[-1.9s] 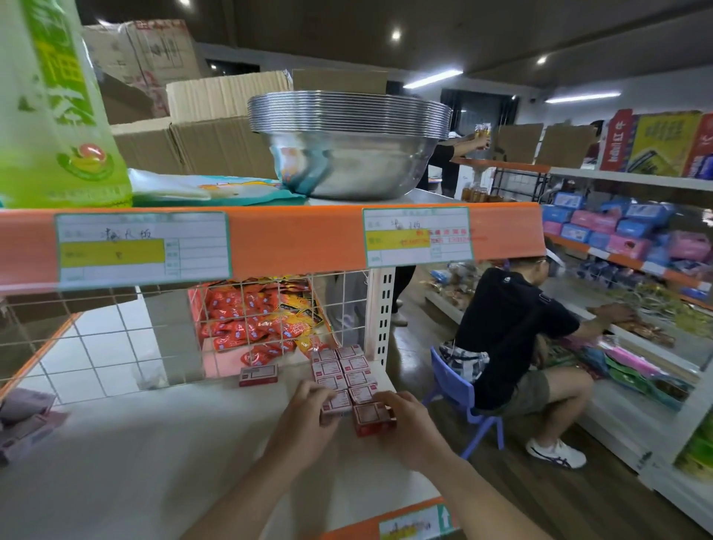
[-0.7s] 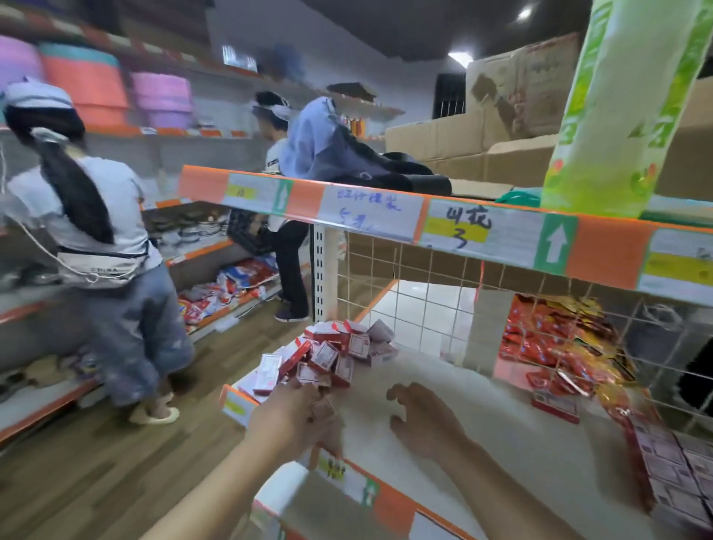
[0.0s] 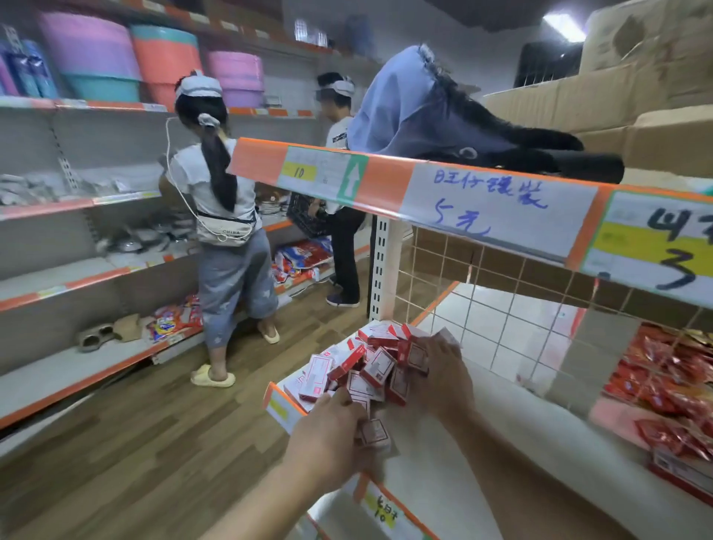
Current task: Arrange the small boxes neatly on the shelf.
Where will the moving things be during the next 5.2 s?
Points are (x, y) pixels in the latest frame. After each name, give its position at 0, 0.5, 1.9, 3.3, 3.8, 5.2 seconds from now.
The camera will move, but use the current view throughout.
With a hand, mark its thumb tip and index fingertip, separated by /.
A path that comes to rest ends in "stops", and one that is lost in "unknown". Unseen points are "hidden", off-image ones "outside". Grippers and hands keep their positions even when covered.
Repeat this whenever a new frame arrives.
small red and white box: (372, 434) (434, 434) outside outside stops
small red and white box: (418, 356) (471, 383) outside outside stops
small red and white box: hidden hidden hidden hidden (380, 368) (594, 508)
left hand: (381, 447)/(367, 421) (430, 443)/(431, 403) outside (487, 480)/(473, 454) (385, 385)/(384, 368) (578, 519)/(609, 484)
right hand: (406, 372)/(415, 342) (469, 400)/(465, 372) outside (561, 509)/(549, 472) (463, 407)/(456, 377) outside

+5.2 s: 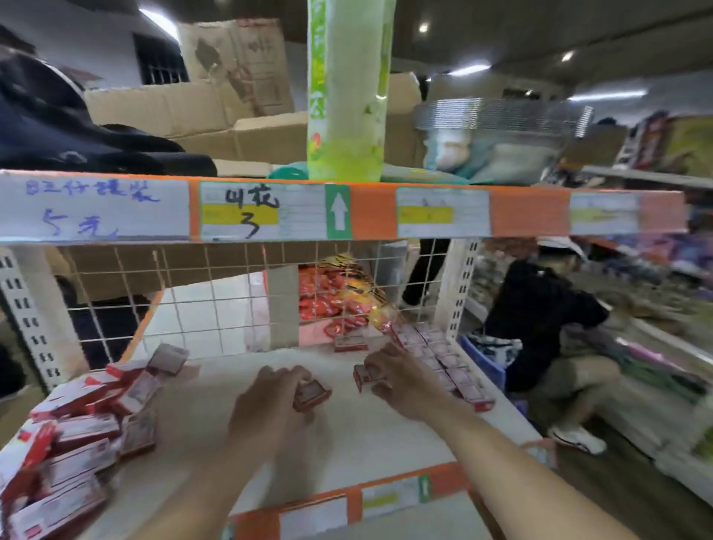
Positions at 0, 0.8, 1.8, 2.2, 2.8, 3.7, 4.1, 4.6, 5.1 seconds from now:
small red and white box: (311, 394) (374, 402) (354, 388) (352, 360) (353, 351) stops
small red and white box: (369, 376) (448, 400) stops
small red and white box: hidden hidden hidden hidden hidden (63, 509) (60, 508) (66, 505) (189, 428)
small red and white box: hidden hidden hidden hidden hidden (88, 461) (80, 462) (83, 457) (269, 389)
left hand: (308, 409)/(314, 374) (378, 414)/(378, 382) (357, 401)/(361, 371) (347, 371)/(354, 351) (348, 358)/(344, 333) (238, 411)/(218, 396) (46, 524)/(39, 489) (66, 514)/(55, 482) (180, 442)/(185, 411)
right hand: (375, 381)/(368, 362) (452, 408)/(440, 393) (367, 398)/(361, 382) (363, 365)/(359, 351) (363, 355)/(361, 336) (277, 394)/(262, 379) (114, 465)/(92, 438) (99, 468)/(85, 455) (285, 393)/(268, 377)

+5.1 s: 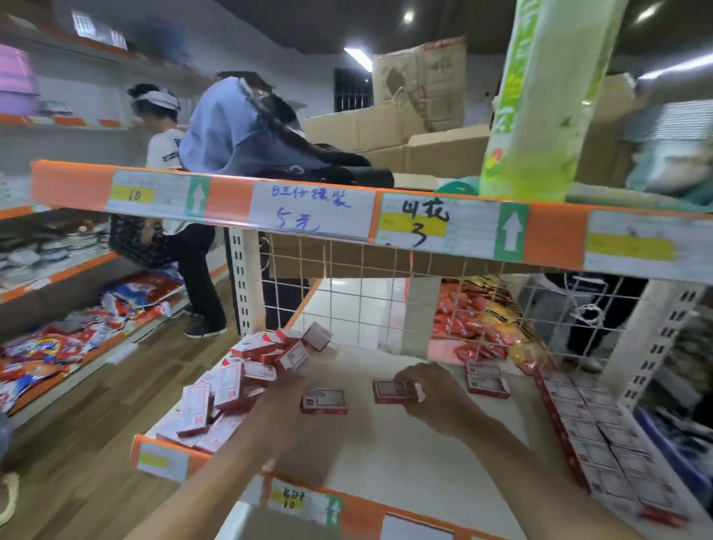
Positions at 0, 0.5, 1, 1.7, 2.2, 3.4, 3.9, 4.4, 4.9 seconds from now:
small red and white box: (324, 401) (445, 401) (491, 402) (493, 399) (495, 397) hidden hidden (494, 399) (494, 399)
small red and white box: (394, 391) (520, 425) (568, 425) (506, 423) (503, 417) hidden hidden (501, 417) (501, 417)
small red and white box: hidden hidden hidden hidden hidden (187, 403) (190, 399) (209, 399) (351, 412)
small red and white box: hidden (295, 390) (295, 390) (295, 390) (295, 390) hidden (289, 384) (306, 399) (430, 414)
left hand: (316, 409)/(323, 385) (442, 417)/(439, 394) (497, 415)/(491, 386) (475, 413)/(482, 390) (479, 419)/(493, 407) (200, 409)/(175, 401) (199, 410)/(184, 401) (227, 408)/(227, 385) (352, 418)/(364, 404)
right hand: (408, 400)/(395, 380) (530, 435)/(516, 415) (571, 432)/(562, 404) (516, 430)/(507, 415) (508, 421)/(505, 397) (273, 392)/(280, 372) (286, 386)/(288, 373) (314, 410)/(296, 382) (439, 426)/(420, 394)

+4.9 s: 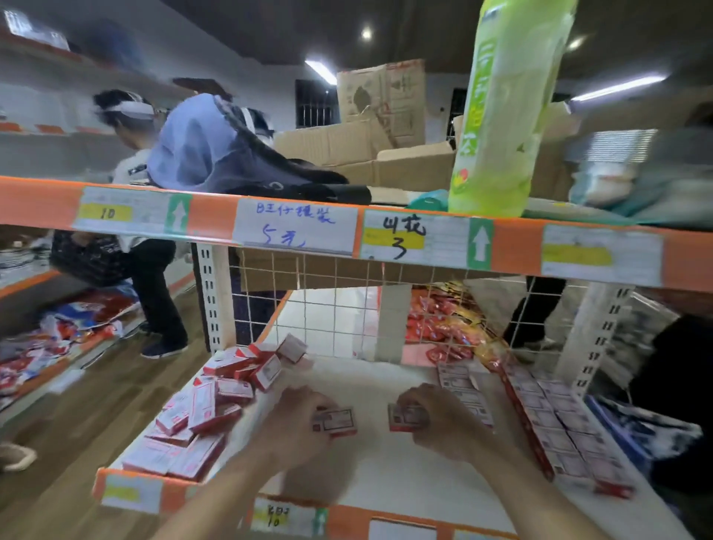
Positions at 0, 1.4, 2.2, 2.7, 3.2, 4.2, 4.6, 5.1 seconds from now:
small red and white box: (333, 421) (476, 433) stops
small red and white box: (408, 416) (493, 458) (484, 456) hidden hidden hidden hidden (485, 456)
small red and white box: hidden hidden hidden hidden (198, 445) (193, 397) (309, 411) (461, 482)
small red and white box: hidden hidden hidden hidden hidden (255, 388) (375, 418) (533, 487)
left hand: (333, 428)/(344, 412) (462, 451)/(470, 422) (465, 456)/(468, 419) (356, 435)/(350, 420) (209, 438)/(197, 434) (197, 409)/(178, 414) (304, 421)/(305, 403) (475, 514)/(457, 483)
right hand: (417, 427)/(397, 398) (505, 472)/(486, 437) (495, 469)/(484, 421) (425, 438)/(419, 426) (283, 436)/(274, 421) (253, 408)/(250, 385) (375, 435)/(371, 413) (531, 500)/(518, 449)

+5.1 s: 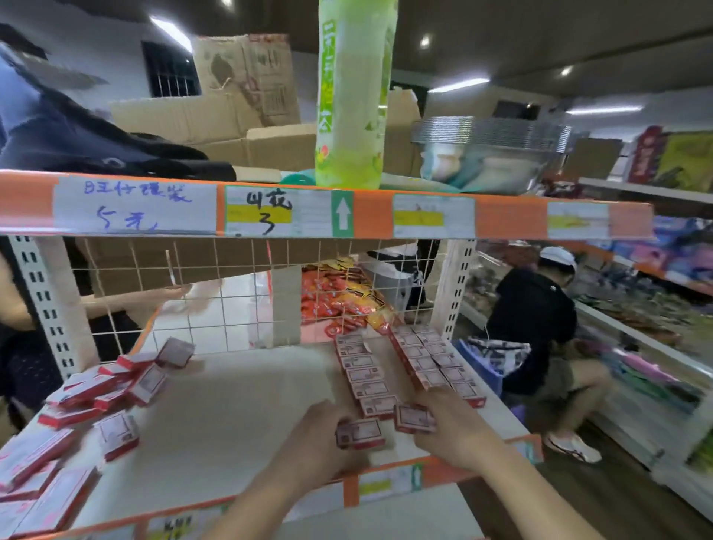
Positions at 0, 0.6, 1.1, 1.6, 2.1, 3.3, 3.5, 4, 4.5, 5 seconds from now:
small red and white box: (360, 433) (386, 423) (389, 424) (386, 425) (387, 425) (379, 428) (379, 428) (379, 428) (379, 428) hidden
small red and white box: (416, 419) (402, 441) (397, 446) (395, 446) (394, 447) (386, 450) (386, 450) (386, 450) (386, 450) hidden
small red and white box: hidden hidden hidden hidden hidden hidden hidden (80, 484) (102, 481) (157, 422)
small red and white box: (116, 434) (116, 434) (116, 434) (116, 434) (116, 434) (116, 434) (116, 434) (116, 434) (120, 434) (226, 384)
left hand: (373, 455)/(357, 435) (391, 445)/(387, 405) (384, 440)/(381, 402) (376, 438)/(376, 400) (376, 442)/(378, 408) (342, 451)/(326, 434) (290, 473)/(273, 453) (62, 495)/(49, 487) (76, 504)/(44, 484) (146, 429)/(158, 407)
right hand: (415, 429)/(404, 392) (408, 453)/(388, 419) (399, 450)/(393, 391) (399, 450)/(389, 404) (400, 440)/(391, 412) (384, 432)/(379, 418) (335, 447)/(330, 429) (144, 463)/(147, 440) (124, 438)/(121, 435) (235, 392)/(222, 376)

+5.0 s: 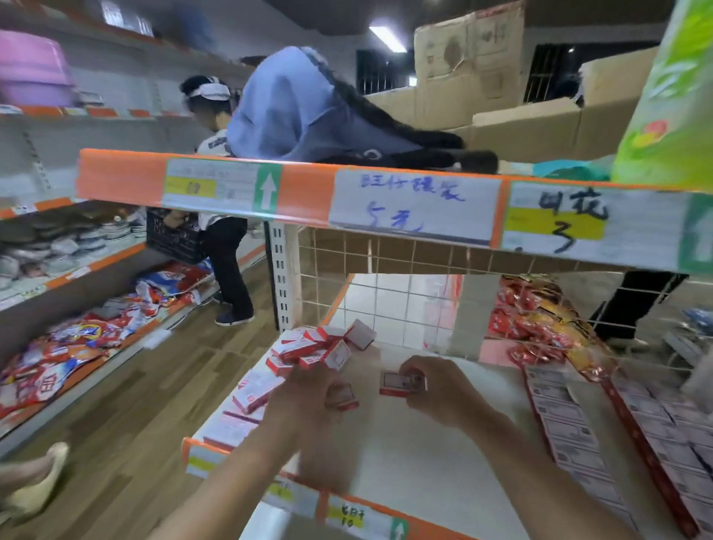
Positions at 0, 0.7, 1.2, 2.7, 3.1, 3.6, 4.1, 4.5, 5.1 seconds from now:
small red and white box: (340, 396) (450, 366) (469, 363) stops
small red and white box: (402, 383) (494, 374) (496, 369) stops
small red and white box: hidden hidden hidden (263, 384) (260, 386) (355, 390) (441, 386) (459, 374) (469, 374)
small red and white box: hidden hidden hidden (330, 363) (353, 370) (420, 375) (515, 391) (498, 383) (501, 380)
left hand: (336, 405)/(347, 388) (443, 366)/(451, 358) (459, 366)/(470, 362) (265, 395)/(252, 389) (261, 399)/(245, 398) (356, 397)/(359, 366) (441, 392)/(443, 378) (445, 373)/(457, 366) (454, 375)/(466, 367)
right hand: (413, 397)/(402, 376) (504, 385)/(499, 369) (510, 372)/(506, 365) (329, 372)/(319, 349) (345, 383)/(342, 354) (416, 388)/(410, 363) (506, 400)/(505, 369) (490, 394)/(495, 374) (491, 384)/(504, 375)

